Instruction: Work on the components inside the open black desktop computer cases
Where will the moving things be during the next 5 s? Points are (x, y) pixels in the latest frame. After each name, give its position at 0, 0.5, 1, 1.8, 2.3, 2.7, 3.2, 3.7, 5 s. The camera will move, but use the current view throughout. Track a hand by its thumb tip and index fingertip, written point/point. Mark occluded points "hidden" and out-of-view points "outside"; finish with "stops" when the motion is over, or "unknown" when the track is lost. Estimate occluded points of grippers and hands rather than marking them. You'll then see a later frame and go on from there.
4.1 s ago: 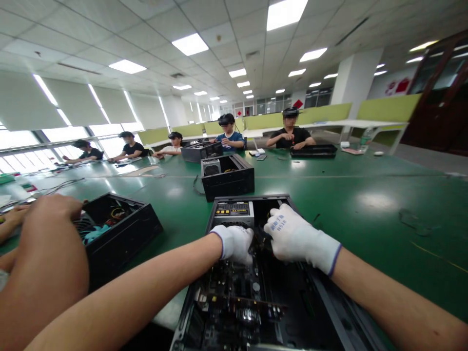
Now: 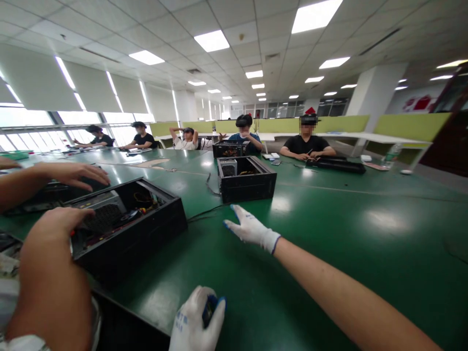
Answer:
open black computer case: (246, 177) (243, 178) (249, 185) (308, 254) (353, 313) (346, 321) stops
round CPU cooler fan with blue blades: hidden hidden hidden (274, 238) (274, 238) (288, 279) (284, 270) (325, 260) (330, 263)
right hand: (225, 221)/(233, 206) (243, 188)/(247, 173) (244, 190)/(250, 183) (307, 304)/(316, 295) outside (312, 317)/(304, 294) (302, 285)/(299, 286) (346, 280)/(334, 273) (342, 281)/(338, 275)

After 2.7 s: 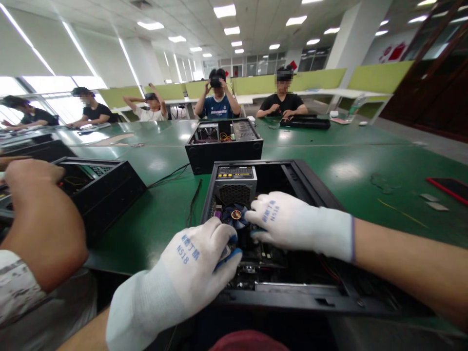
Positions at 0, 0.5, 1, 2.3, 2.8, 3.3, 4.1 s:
round CPU cooler fan with blue blades: (236, 216) (239, 213) (271, 198) stops
left hand: (234, 251)/(233, 241) (233, 250)/(232, 241) (247, 230)/(243, 219) (242, 223)/(245, 216) (240, 227)/(243, 216) (240, 231)/(244, 218) (240, 225)/(248, 215)
right hand: (256, 239)/(253, 226) (254, 221)/(254, 223) (286, 211)/(280, 208) (283, 212)/(282, 209) stops

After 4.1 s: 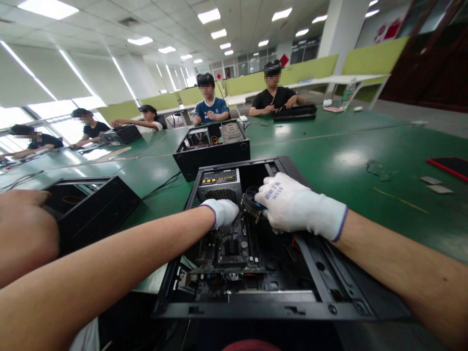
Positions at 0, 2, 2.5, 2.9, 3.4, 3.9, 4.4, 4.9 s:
open black computer case: (261, 239) (240, 236) (150, 233) (120, 221) (79, 205) stops
open black computer case with blue motherboard: (211, 147) (211, 147) (211, 147) (211, 147) (212, 148) (213, 151) (224, 174) (239, 213)
round CPU cooler fan with blue blades: (254, 202) (209, 221) (209, 221) (209, 221) (209, 221) hidden hidden hidden
left hand: (229, 229)/(238, 219) (188, 276)/(191, 261) unknown
right hand: (268, 214)/(268, 210) (281, 201)/(282, 187) (168, 189)/(189, 181) (188, 177)/(197, 165) (214, 158)/(217, 145) (212, 158)/(218, 151) (222, 191)/(234, 184) (257, 267)/(267, 253)

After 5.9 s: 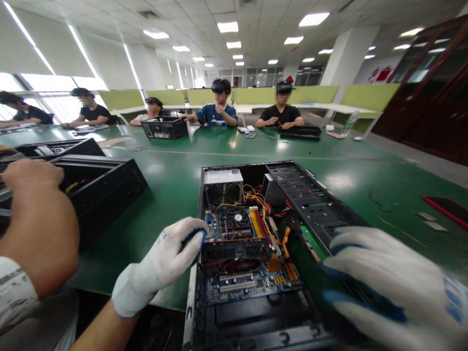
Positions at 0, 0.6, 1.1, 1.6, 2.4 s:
square black CPU cooler fan: (238, 219) (234, 220) (267, 213) (271, 214) (279, 216)
left hand: (203, 234)/(207, 232) (203, 232)/(207, 232) (204, 232)/(206, 233) (205, 230)/(206, 224) (243, 229)/(247, 218)

